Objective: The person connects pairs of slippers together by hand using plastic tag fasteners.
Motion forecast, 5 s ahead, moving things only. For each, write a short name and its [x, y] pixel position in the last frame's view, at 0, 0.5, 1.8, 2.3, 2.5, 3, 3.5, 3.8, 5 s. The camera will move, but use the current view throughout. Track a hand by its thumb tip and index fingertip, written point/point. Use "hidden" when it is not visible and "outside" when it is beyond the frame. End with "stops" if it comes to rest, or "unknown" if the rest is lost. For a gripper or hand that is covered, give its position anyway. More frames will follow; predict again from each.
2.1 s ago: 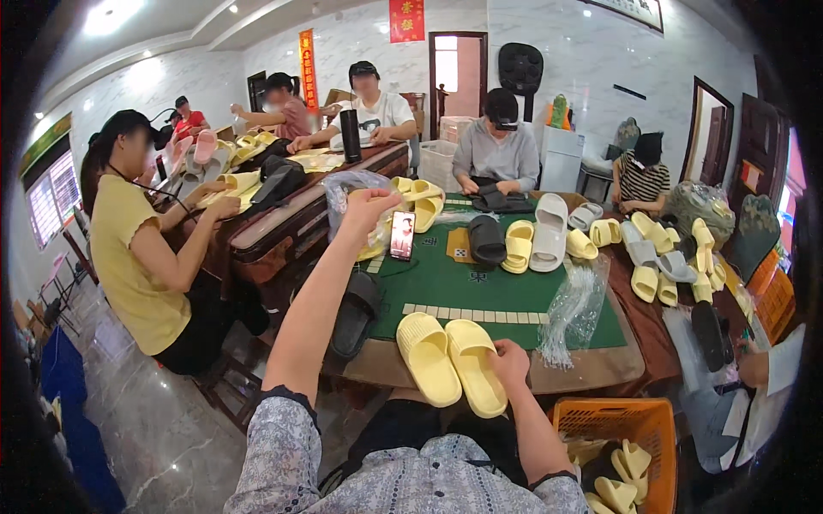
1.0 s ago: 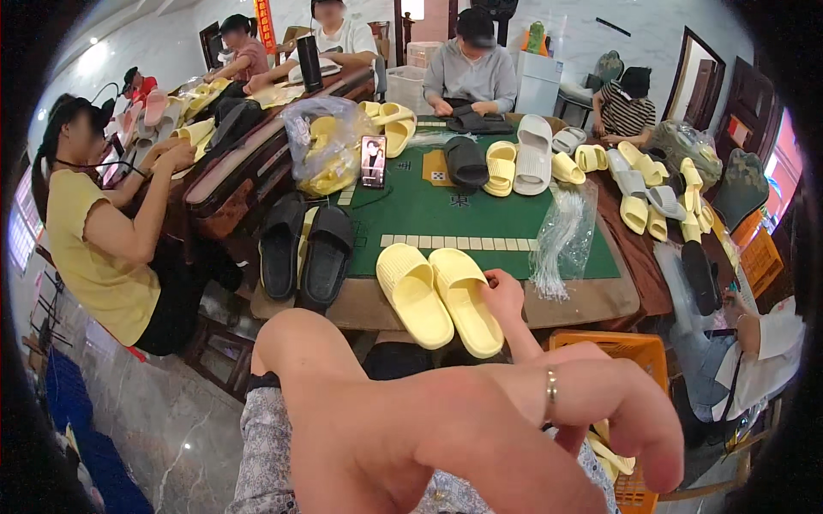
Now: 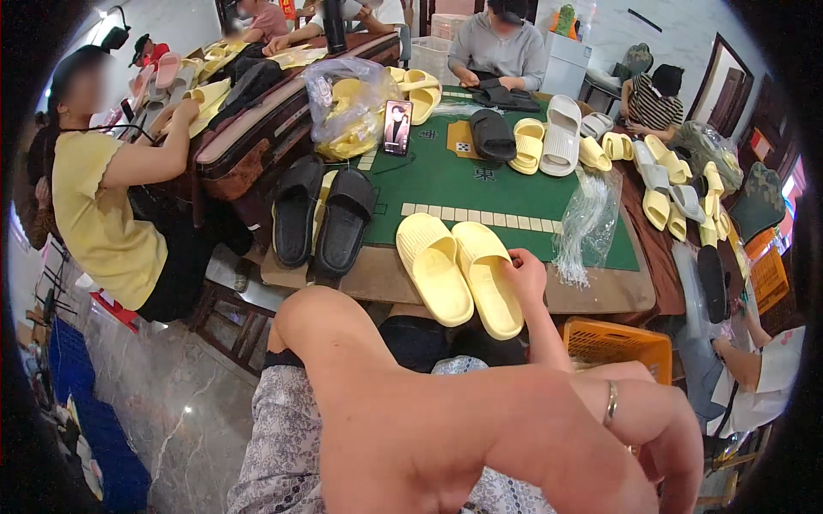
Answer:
yellow slipper: [489, 279] [484, 247] [477, 266] stops
thin plastic tag fastener: hidden hidden hidden [555, 241] [548, 233] [493, 237] [448, 246] [445, 257] [437, 245]
left hand: outside [557, 410]/[584, 382] [468, 233]/[454, 220] [475, 239]/[457, 227] [476, 237]/[457, 225] [486, 242]/[487, 237] [410, 222]/[416, 224] [407, 224]/[405, 224] [426, 212]/[426, 212]
right hand: [503, 261]/[510, 255] [500, 260]/[504, 253] [577, 246]/[578, 239] [546, 261]/[547, 258] [539, 249]/[539, 246] [488, 247]/[495, 235] [482, 275]/[487, 274] [482, 293]/[488, 296] [449, 274]/[454, 276]

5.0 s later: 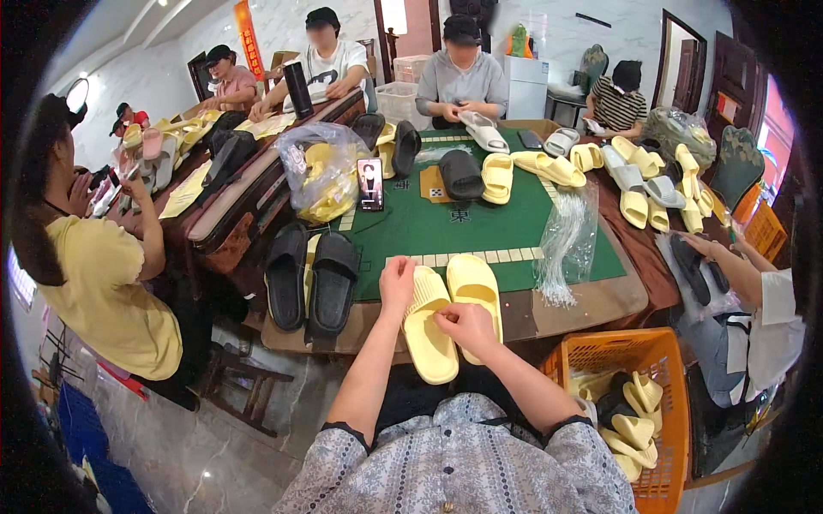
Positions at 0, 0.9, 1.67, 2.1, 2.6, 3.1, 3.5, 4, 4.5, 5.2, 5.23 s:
yellow slipper: [475, 302] [475, 302] [488, 320] [487, 323] [485, 323] [481, 330] stops
thin plastic tag fastener: [426, 290] [514, 308] [475, 291] [477, 290] [465, 288] [450, 260] [449, 258] [449, 256] [447, 259] [454, 263] [454, 263]
left hand: [412, 260]/[412, 260] [428, 265]/[425, 265] [473, 276]/[470, 276] [475, 276]/[474, 277] [454, 265]/[454, 264] [440, 255]/[442, 254] [432, 252]/[436, 251] [438, 254]/[440, 251] [438, 253]/[441, 252] [448, 259]/[450, 259] [448, 260]/[450, 259]
right hand: [440, 316]/[446, 317] [571, 315]/[570, 314] [481, 306]/[486, 310] [477, 302]/[483, 309] [472, 315]/[481, 314] [454, 268]/[458, 261] [459, 264]/[462, 263] [460, 263]/[461, 260] [457, 267]/[458, 264] stops

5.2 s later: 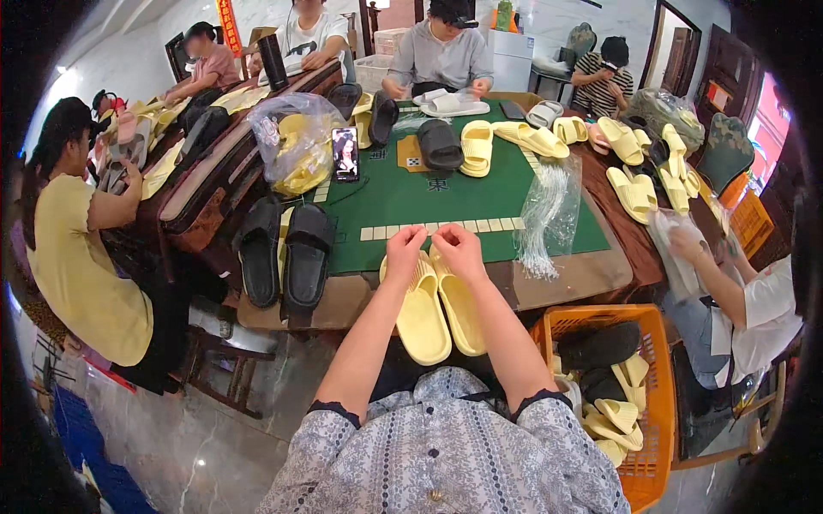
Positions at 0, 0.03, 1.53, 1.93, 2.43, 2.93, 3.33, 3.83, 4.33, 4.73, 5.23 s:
yellow slipper: [422, 312] [422, 312] [422, 312] [422, 312] [422, 312] [422, 312] [422, 312] [422, 312] [417, 303] [414, 296] [373, 272]
yellow slipper: [460, 307] [460, 307] [460, 307] [460, 307] [460, 307] [460, 307] [460, 307] [460, 307] [463, 300] [465, 295] [427, 301]
thin plastic tag fastener: [430, 233] [430, 233] [436, 235] [439, 235] [438, 236] [444, 234] [436, 235] [437, 234] [448, 225] [457, 218] hidden
left hand: [424, 229]/[426, 229] [424, 229]/[426, 229] outside/[509, 510] outside/[533, 500] outside/[560, 510] outside/[621, 439] [712, 383]/[739, 307] [560, 320]/[641, 177] [458, 395]/[539, 106] [473, 311]/[450, 274] [412, 297]/[418, 290]
right hand: [436, 236]/[438, 237] [436, 236]/[438, 237] [439, 233]/[440, 235] [443, 233]/[444, 234] [441, 233]/[443, 236] [447, 233]/[449, 235] [438, 235]/[442, 237] [440, 235]/[443, 236] [437, 236]/[439, 234] [463, 220]/[459, 222] [481, 245]/[473, 242]

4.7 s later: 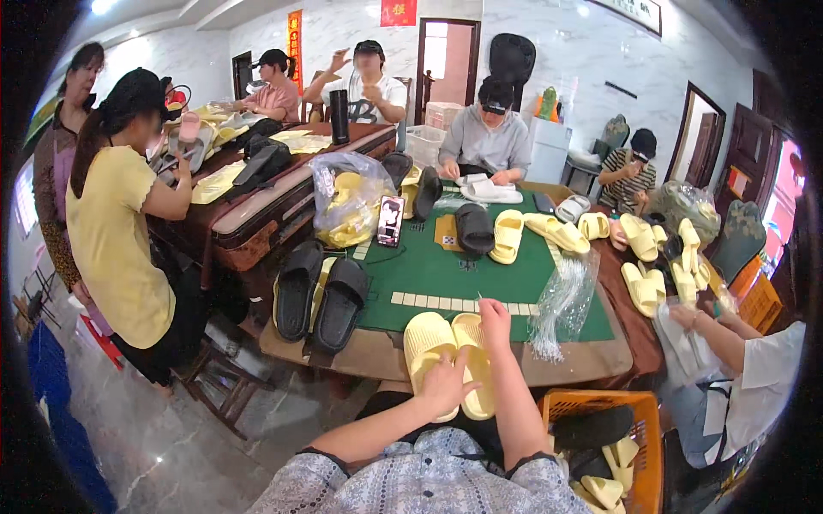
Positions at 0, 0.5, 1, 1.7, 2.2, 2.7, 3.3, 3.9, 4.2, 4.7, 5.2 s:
yellow slipper: [430, 360] [399, 332] [277, 245] [282, 268] [273, 283] [281, 278] [279, 264] stops
yellow slipper: [475, 366] [441, 366] [319, 272] [335, 280] [328, 282] stops
black slipper: [592, 432] [592, 432] [592, 432] [592, 437] [585, 428] [611, 412] [540, 357] [414, 310] [411, 317] [405, 324] [374, 319]
black slipper: [594, 421] [594, 421] [594, 421] [599, 423] [590, 417] [610, 400] [544, 338] [457, 347] [459, 346] [460, 346] [476, 344]
left hand: [479, 382]/[464, 346] [428, 360]/[434, 356] [302, 267]/[296, 256] [302, 288]/[295, 259] [299, 310]/[282, 267] [286, 273]/[283, 246] [305, 281]/[286, 249] [398, 303]/[392, 288] [374, 306]/[380, 296] [370, 315]/[368, 303] [327, 320]/[323, 308]
right hand: [483, 301]/[479, 302] [497, 325]/[489, 321] [560, 389]/[555, 387] [611, 440]/[626, 442] [604, 422]/[610, 423] [635, 395]/[643, 399] [548, 319]/[567, 314] [485, 330]/[496, 321] [461, 341]/[487, 325] [474, 347]/[489, 329] [524, 330]/[529, 313]

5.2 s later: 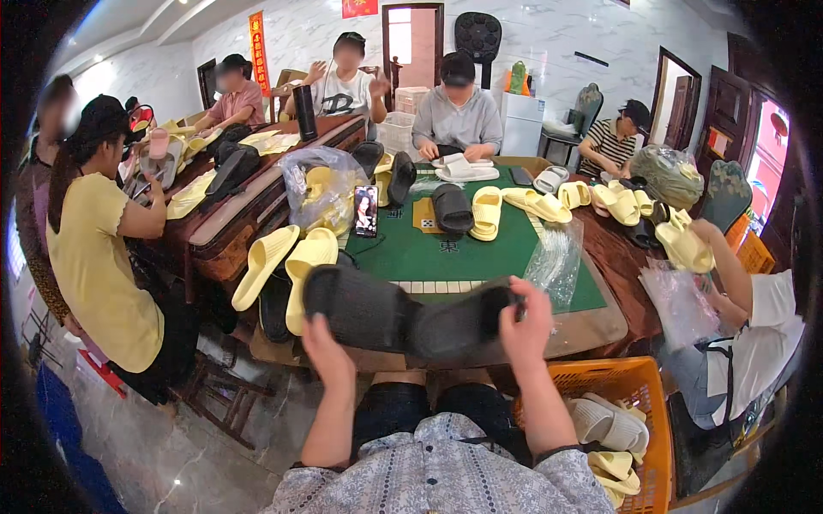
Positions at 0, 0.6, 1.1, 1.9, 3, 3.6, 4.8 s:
black slipper: [361, 310] [424, 342] [425, 341] [430, 339] [424, 336] [424, 336] [429, 354]
thin plastic tag fastener: hidden hidden hidden [527, 296] [426, 340] [442, 354] [424, 315]
left hand: [315, 316]/[311, 304] [402, 285]/[399, 287] [430, 332]/[423, 310] [424, 331]/[423, 309] [412, 335]/[419, 336] [409, 327]/[412, 322] [423, 300]/[418, 302]
right hand: [515, 306]/[518, 288] [476, 302]/[469, 294] [523, 295]/[522, 292] [519, 312]/[522, 313] [436, 348]/[440, 339] [476, 380]/[484, 382] [428, 334]/[437, 339]

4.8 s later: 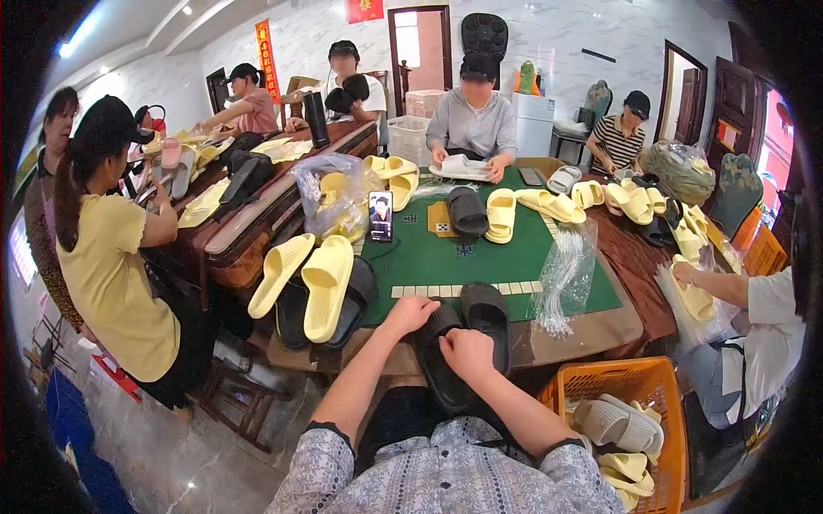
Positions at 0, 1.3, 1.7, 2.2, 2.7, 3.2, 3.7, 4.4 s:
black slipper: [486, 326] [486, 326] [491, 337] [490, 345] [492, 347] [488, 347] [485, 353] [486, 364]
thin plastic tag fastener: [438, 320] [478, 331] [480, 310] [482, 319] [482, 316] [478, 319] [465, 314] [455, 291]
left hand: [438, 305]/[432, 306] [444, 285]/[443, 286] [474, 292]/[471, 291] [478, 303]/[475, 303] [478, 301]/[476, 303] [476, 304]/[476, 306] [462, 296]/[463, 297] [450, 284]/[453, 284]
right hand: [442, 339]/[452, 343] [507, 328]/[506, 332] [484, 327]/[489, 330] [483, 335]/[492, 340] [480, 331]/[481, 336] [477, 331]/[476, 330] [470, 335]/[467, 342] [459, 299]/[465, 293]

